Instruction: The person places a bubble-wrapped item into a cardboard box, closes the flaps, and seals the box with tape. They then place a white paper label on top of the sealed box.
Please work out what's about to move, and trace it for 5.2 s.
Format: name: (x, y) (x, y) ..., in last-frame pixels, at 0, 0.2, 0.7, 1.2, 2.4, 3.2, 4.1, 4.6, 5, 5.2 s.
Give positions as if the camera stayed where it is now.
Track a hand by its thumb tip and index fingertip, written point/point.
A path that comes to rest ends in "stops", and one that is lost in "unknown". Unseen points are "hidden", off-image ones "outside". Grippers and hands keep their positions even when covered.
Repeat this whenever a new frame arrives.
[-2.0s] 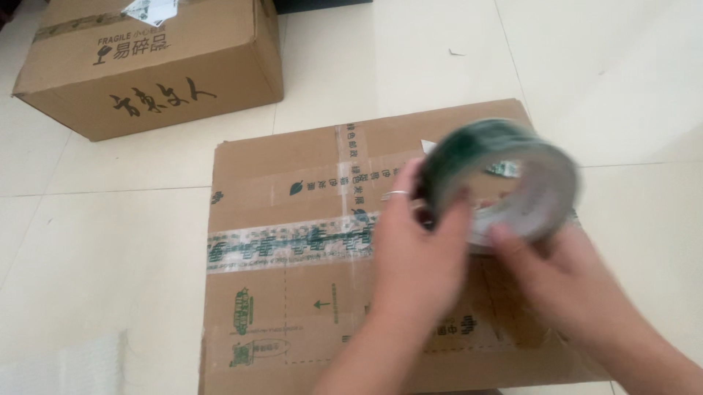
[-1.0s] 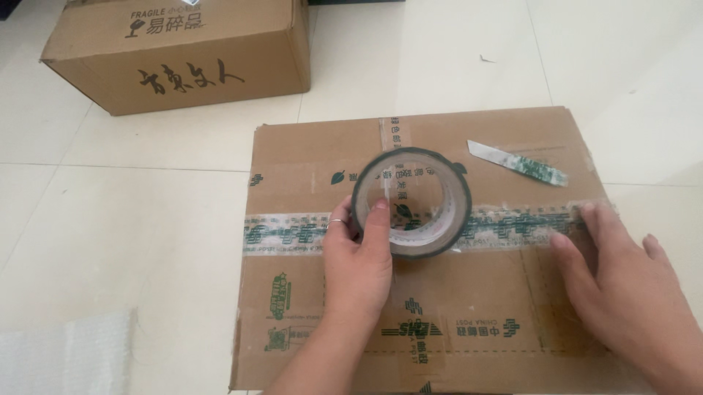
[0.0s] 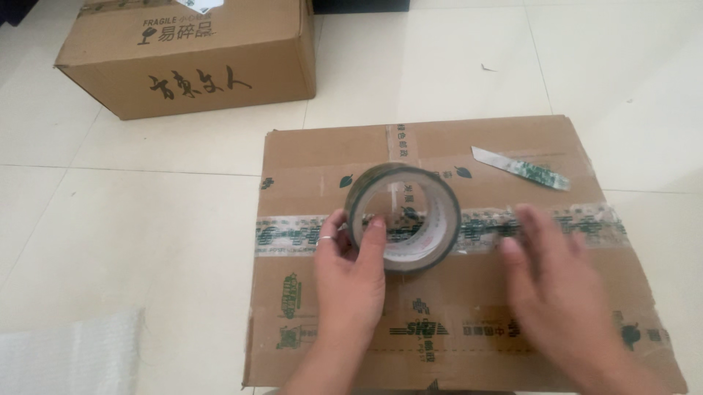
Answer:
roll of green-printed packing tape: (402, 217) (382, 225) (245, 245) (168, 342) outside stops
white printed shipping label: hidden hidden hidden outside outside outside outside (350, 178) (290, 205) hidden
small white backing paper: hidden hidden hidden hidden hidden outside (60, 337) (130, 236) (133, 327) (135, 382)
left hand: (378, 221)/(359, 209) (355, 230)/(334, 217) (211, 260)/(203, 259) (126, 360)/(141, 380) outside outside (213, 261)/(195, 285) (153, 256)/(157, 267) (258, 263)/(226, 237) (357, 217)/(318, 219)
right hand: (508, 245)/(522, 212) (425, 244)/(438, 212) (266, 242)/(279, 221) (169, 334)/(183, 337) outside (38, 384)/outside (288, 236)/(284, 233) (432, 163)/(419, 162) (431, 157)/(401, 174) (419, 155)/(386, 165)

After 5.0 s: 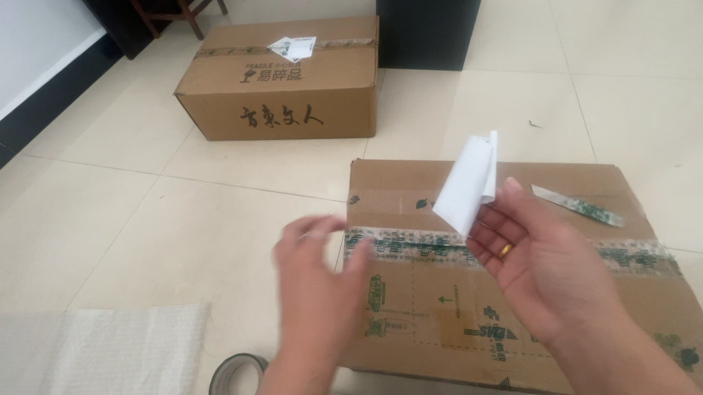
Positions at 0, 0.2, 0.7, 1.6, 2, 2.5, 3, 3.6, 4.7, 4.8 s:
white printed shipping label: (468, 184) (480, 171) (500, 179) (575, 177) (555, 185) (549, 194) (447, 136) (532, 170) (513, 252) (521, 252)
small white backing paper: (279, 286) (279, 316) stops
left hand: (362, 253)/(335, 233) (463, 214)/(424, 218) (469, 194)/(464, 224) (359, 157)/(367, 182) (525, 237)/(536, 175) (492, 193)/(499, 187) (400, 144)/(409, 144) (458, 187)/(460, 166) (453, 239)/(449, 240) (444, 247)/(442, 248)
right hand: (510, 181)/(482, 193) (506, 177)/(475, 185) (505, 185)/(479, 194) (580, 195)/(566, 205) (555, 205)/(540, 216) (552, 219)/(552, 224) (626, 182)/(600, 199) (561, 180)/(542, 162) (522, 257)/(539, 266) (550, 255)/(559, 275)

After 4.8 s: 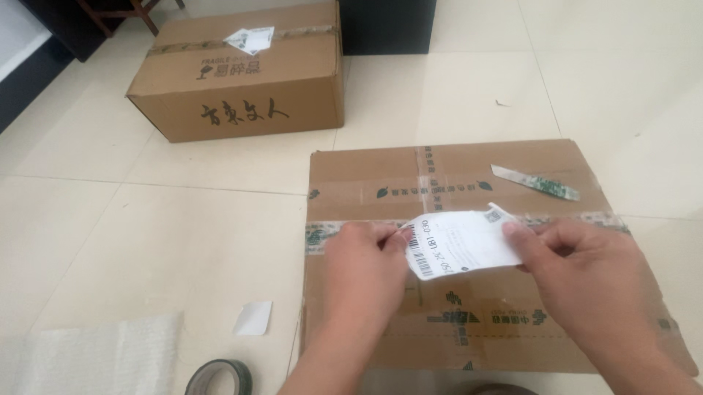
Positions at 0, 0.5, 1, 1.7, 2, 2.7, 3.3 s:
white printed shipping label: (461, 241) (467, 268) (459, 269) stops
left hand: (404, 236)/(404, 237) (422, 241)/(416, 249) (420, 246)/(400, 233) (431, 279)/(414, 239) (423, 276)/(409, 237) stops
right hand: (508, 235)/(518, 254) (498, 282)/(514, 300) (503, 279)/(500, 243) (467, 293)/(495, 244) (468, 293)/(498, 245) (477, 291)/(500, 245) (479, 290)/(499, 244)

